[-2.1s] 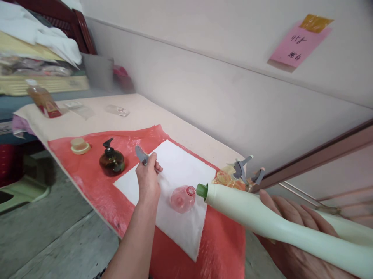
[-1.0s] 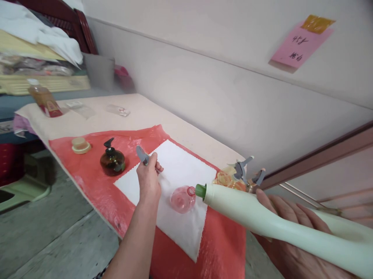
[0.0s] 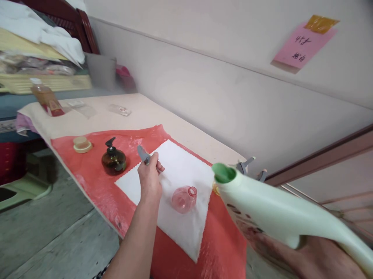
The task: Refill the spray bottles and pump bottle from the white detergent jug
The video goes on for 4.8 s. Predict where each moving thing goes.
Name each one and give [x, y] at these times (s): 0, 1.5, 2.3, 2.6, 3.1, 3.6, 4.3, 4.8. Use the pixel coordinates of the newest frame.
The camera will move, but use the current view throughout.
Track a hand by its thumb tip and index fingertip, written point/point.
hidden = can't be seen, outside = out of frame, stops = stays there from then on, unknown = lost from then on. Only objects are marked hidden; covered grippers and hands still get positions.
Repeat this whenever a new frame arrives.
white detergent jug: [286, 225] [208, 160] stops
pink translucent spray bottle: [184, 199] [190, 198] [226, 205] [226, 205] [214, 199] [209, 198] [208, 198] [206, 200]
grey trigger spray head: [145, 156] [184, 161] [194, 170] [196, 170] [180, 167] [180, 166] [181, 166] [183, 169]
left hand: [158, 152]/[155, 160] [196, 166]/[191, 172] [199, 174]/[201, 176] [201, 176]/[201, 178] [188, 168]/[186, 172] [188, 167]/[186, 171] [189, 168]/[187, 171] [192, 169]/[186, 172]
right hand: [277, 225]/[269, 212] [182, 207]/[190, 186] [198, 211]/[209, 189] [204, 214]/[207, 190] [208, 213]/[204, 188] [212, 203]/[198, 189] [210, 201]/[198, 188] [210, 194]/[195, 192]

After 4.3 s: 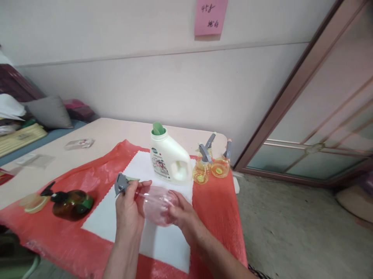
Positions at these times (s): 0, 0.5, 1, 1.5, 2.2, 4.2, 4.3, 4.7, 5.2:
pink translucent spray bottle: [157, 205] [158, 208] [172, 213] [217, 189] [221, 186] [216, 187] stops
grey trigger spray head: [122, 184] [126, 186] [156, 192] [235, 168] [229, 166] stops
dark green pump bottle: [72, 205] [72, 205] [72, 205] [72, 205] [72, 205] [72, 205] [72, 205] [68, 204] [145, 199]
black pump head with tube: [50, 191] [50, 191] [50, 191] [50, 191] [50, 191] [50, 191] [50, 191] [50, 193] [113, 180]
left hand: [138, 180]/[140, 183] [142, 180]/[140, 185] [173, 189]/[170, 191] [176, 197]/[174, 194] [171, 193]/[170, 195] [120, 183]/[123, 183] [100, 185]/[101, 181] [74, 192]/[69, 188] [117, 183]/[120, 178]
right hand: [171, 204]/[166, 193] [175, 195]/[164, 199] [166, 224]/[171, 189] [212, 193]/[227, 177] [215, 183]/[235, 171] [218, 188]/[246, 170] unknown

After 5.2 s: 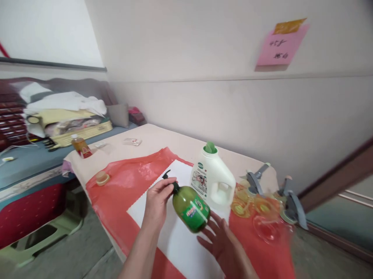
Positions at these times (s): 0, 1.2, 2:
dark green pump bottle: [191, 208] hidden [189, 230]
black pump head with tube: [171, 181] [156, 183] [150, 179]
left hand: [172, 185]/[173, 181] [156, 178]/[149, 183] [149, 176]/[145, 180]

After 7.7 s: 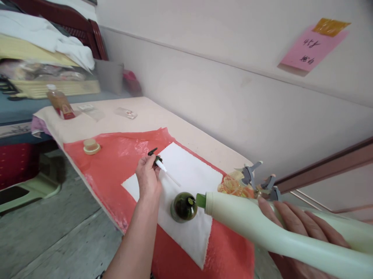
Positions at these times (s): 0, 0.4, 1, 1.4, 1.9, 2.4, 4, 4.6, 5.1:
white detergent jug: hidden [300, 230] [295, 225] [294, 224] [295, 223] [295, 224] hidden [216, 168] [216, 168]
black pump head with tube: [157, 158] [156, 158] [156, 158] [156, 158] [155, 158] [156, 158] [158, 158] [163, 158] [189, 163]
left hand: [156, 154]/[151, 159] [155, 154]/[151, 158] [154, 154]/[150, 158] [154, 154]/[150, 159] [154, 155]/[150, 158] [155, 154]/[150, 158] [157, 154]/[153, 158] [162, 154]/[158, 159] [193, 169]/[189, 168]

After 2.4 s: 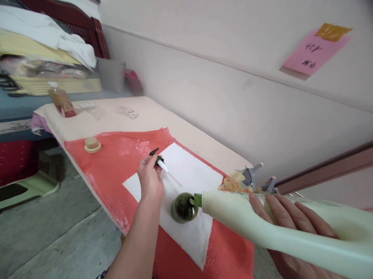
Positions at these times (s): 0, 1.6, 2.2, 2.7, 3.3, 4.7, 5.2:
white detergent jug: [297, 226] hidden [217, 169] stops
dark green pump bottle: [185, 208] [185, 208] [185, 208] [189, 207] [218, 215] stops
black pump head with tube: [158, 158] [160, 158] [165, 158] [191, 163] [211, 180] stops
left hand: [157, 154]/[153, 158] [159, 154]/[155, 158] [165, 154]/[160, 158] [195, 170]/[191, 169] [212, 183]/[204, 182] [212, 185]/[202, 181] [213, 185]/[205, 181]

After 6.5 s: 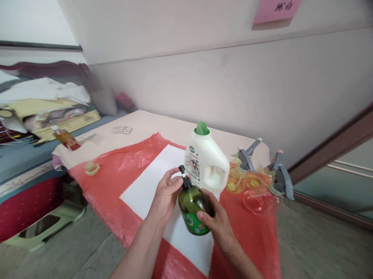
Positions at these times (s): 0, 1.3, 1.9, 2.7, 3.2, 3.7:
dark green pump bottle: [196, 210] [194, 214] [195, 217] [195, 229] [204, 225] [238, 209]
black pump head with tube: [184, 176] [184, 177] [186, 176] [186, 181] [202, 187] [247, 195]
left hand: [185, 178]/[181, 170] [189, 182]/[182, 168] [191, 183]/[185, 170] [190, 188]/[190, 174] [211, 202]/[207, 188] [218, 204]/[213, 194]
right hand: [197, 211]/[198, 191] [201, 211]/[195, 193] [206, 209]/[193, 195] [209, 210]/[189, 208] [203, 228]/[205, 188] [231, 214]/[242, 197]

